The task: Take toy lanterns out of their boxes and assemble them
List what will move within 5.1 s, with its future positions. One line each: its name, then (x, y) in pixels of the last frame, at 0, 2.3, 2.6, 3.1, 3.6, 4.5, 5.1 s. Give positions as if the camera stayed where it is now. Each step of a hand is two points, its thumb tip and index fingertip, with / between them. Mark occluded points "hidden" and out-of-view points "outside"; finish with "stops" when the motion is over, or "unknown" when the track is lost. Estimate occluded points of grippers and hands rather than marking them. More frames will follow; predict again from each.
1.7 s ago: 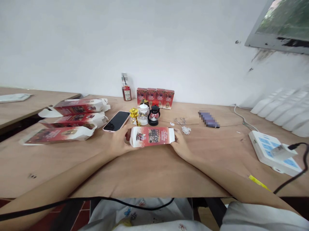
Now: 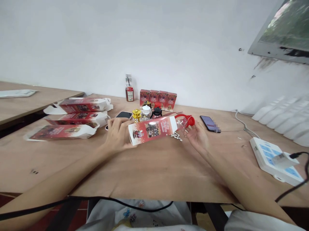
red printed lantern box: (153, 130) (159, 140) (158, 141) (158, 141) (155, 138) (156, 141) (151, 167)
red toy lantern: (185, 121) (176, 126) stops
left hand: (138, 140)/(134, 122) (139, 136)/(143, 121) (139, 143)/(144, 125) (135, 142)/(140, 125) (135, 135)/(137, 133) (130, 133)/(135, 132) (138, 161)/(157, 149)
right hand: (194, 119)/(192, 121) (176, 150)/(188, 140) (176, 150)/(186, 141) (173, 152)/(188, 134) (174, 152)/(190, 129) (169, 152)/(176, 148) (165, 156)/(167, 166)

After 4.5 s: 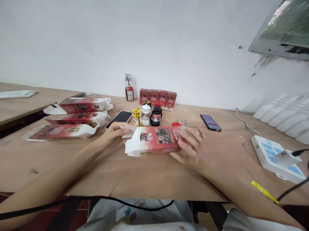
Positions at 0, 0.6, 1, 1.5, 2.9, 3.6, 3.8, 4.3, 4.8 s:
red printed lantern box: (155, 140) (151, 166) (143, 161) (111, 108) (64, 124) (61, 126) stops
red toy lantern: (176, 124) (176, 124) (176, 124) (176, 124) (176, 124) (160, 141) (159, 138) (157, 134) (159, 138)
thin wire lantern handle: hidden hidden hidden hidden hidden (161, 146) (165, 142) (169, 137) (172, 139)
left hand: (129, 132)/(134, 131) (138, 159)/(157, 148) (138, 155)/(152, 146) (106, 107)/(110, 109) (68, 127)/(42, 134) (163, 154)/(162, 142) (161, 150)/(159, 140) (157, 142)/(151, 136) (152, 134)/(151, 136)
right hand: (170, 151)/(176, 147) (165, 155)/(167, 165) (164, 155)/(164, 169) (170, 152)/(165, 159) (173, 141)/(186, 127) (164, 151)/(164, 136) (166, 147)/(169, 133) (171, 145)/(168, 142) (172, 134)/(172, 139)

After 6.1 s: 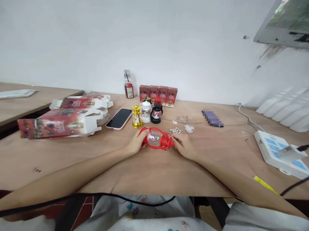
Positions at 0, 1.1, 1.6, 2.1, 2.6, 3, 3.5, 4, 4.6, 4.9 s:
red toy lantern: (156, 139) (154, 131) (154, 131) (153, 130) (148, 131) (148, 132) (152, 138) (154, 142) stops
thin wire lantern handle: (170, 141) (196, 119) hidden hidden hidden hidden hidden hidden hidden hidden
white battery cover: hidden hidden hidden hidden (145, 129) (149, 130) (156, 139) (158, 145) (158, 147) (159, 144)
left hand: (150, 129)/(148, 137) (146, 124)/(146, 131) (147, 125)/(146, 131) (147, 125)/(144, 128) (156, 135)/(148, 128) (153, 136)/(151, 126) (154, 139)/(157, 131) (156, 143)/(160, 138) stops
right hand: (171, 137)/(174, 145) (196, 115)/(195, 117) (191, 121)/(190, 121) (191, 123)/(187, 119) (186, 124)/(185, 124) (182, 126)/(181, 123) (167, 140)/(161, 137) (162, 144)/(160, 144) (163, 145)/(161, 145) (165, 144)/(164, 145)

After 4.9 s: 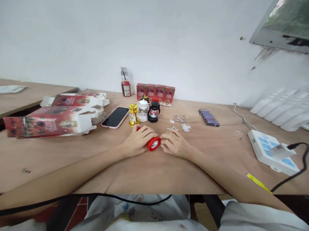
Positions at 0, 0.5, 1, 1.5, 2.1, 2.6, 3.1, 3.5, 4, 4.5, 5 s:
small white battery pull tab: hidden hidden (157, 143) (158, 141) (160, 140) (173, 121) hidden hidden hidden hidden hidden
left hand: (152, 143)/(157, 137) (152, 143)/(158, 137) (155, 144)/(158, 137) (154, 142)/(158, 134) (152, 141)/(157, 133) (151, 141)/(156, 134) (152, 142)/(156, 134) (153, 144)/(157, 135) (156, 149)/(156, 141) (155, 151)/(157, 140) (159, 149)/(161, 136)
right hand: (162, 144)/(161, 144) (160, 149)/(157, 147) (157, 145)/(159, 143) (159, 142)/(160, 141) (162, 139)/(162, 141) (175, 122)/(175, 123) (166, 138)/(164, 137) (160, 143)/(159, 141) (162, 150)/(157, 148) (161, 152)/(159, 148) (159, 150)/(158, 147)

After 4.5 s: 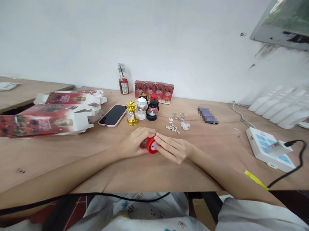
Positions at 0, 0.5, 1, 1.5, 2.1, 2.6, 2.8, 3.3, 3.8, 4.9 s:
red toy lantern: (152, 144) (152, 143) (152, 143) (150, 140) (148, 135) (146, 133) (146, 132) (146, 133) (147, 134) (151, 137)
white battery cover: (154, 145) (155, 143) (155, 144) (155, 147) (148, 149) (148, 150) (156, 141) (182, 125) hidden hidden
button cell batteries: hidden hidden hidden hidden (149, 135) (147, 133) (147, 132) (147, 133) (149, 134) (156, 137)
left hand: (154, 149)/(156, 139) (157, 147)/(160, 135) (157, 144)/(158, 136) (156, 142)/(154, 134) (153, 137)/(151, 129) (149, 135)/(147, 127) (149, 135)/(147, 127) (148, 136)/(147, 127) (149, 138)/(150, 129) (155, 144)/(156, 131)
right hand: (159, 151)/(157, 147) (158, 149)/(157, 146) (157, 150)/(155, 147) (157, 145)/(153, 141) (157, 143)/(153, 140) (151, 155)/(149, 153) (159, 142)/(157, 141) (181, 124)/(180, 120) (172, 128)/(171, 127) (159, 138)/(156, 139)

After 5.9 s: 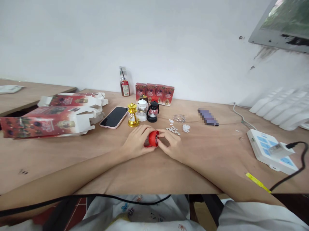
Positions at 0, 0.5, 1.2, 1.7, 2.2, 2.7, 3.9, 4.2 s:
red toy lantern: (152, 139) (150, 136) (149, 137) (142, 128) (139, 122) (143, 123) (142, 120) (138, 119)
button cell batteries: (156, 137) (155, 136) (163, 144) (171, 128) (175, 128) (173, 127) hidden hidden
left hand: (155, 145)/(156, 133) (154, 143)/(153, 131) (155, 143)/(159, 134) (147, 133)/(156, 130) (145, 133)/(153, 132) (146, 137)/(154, 138) (140, 136)/(146, 130) (143, 139)/(142, 126)
right hand: (160, 140)/(157, 140) (159, 139)/(160, 137) (160, 141)/(157, 140) (170, 126)/(170, 126) (178, 126)/(173, 126) (175, 126)/(171, 126) (167, 131)/(165, 131) (167, 131)/(166, 129)

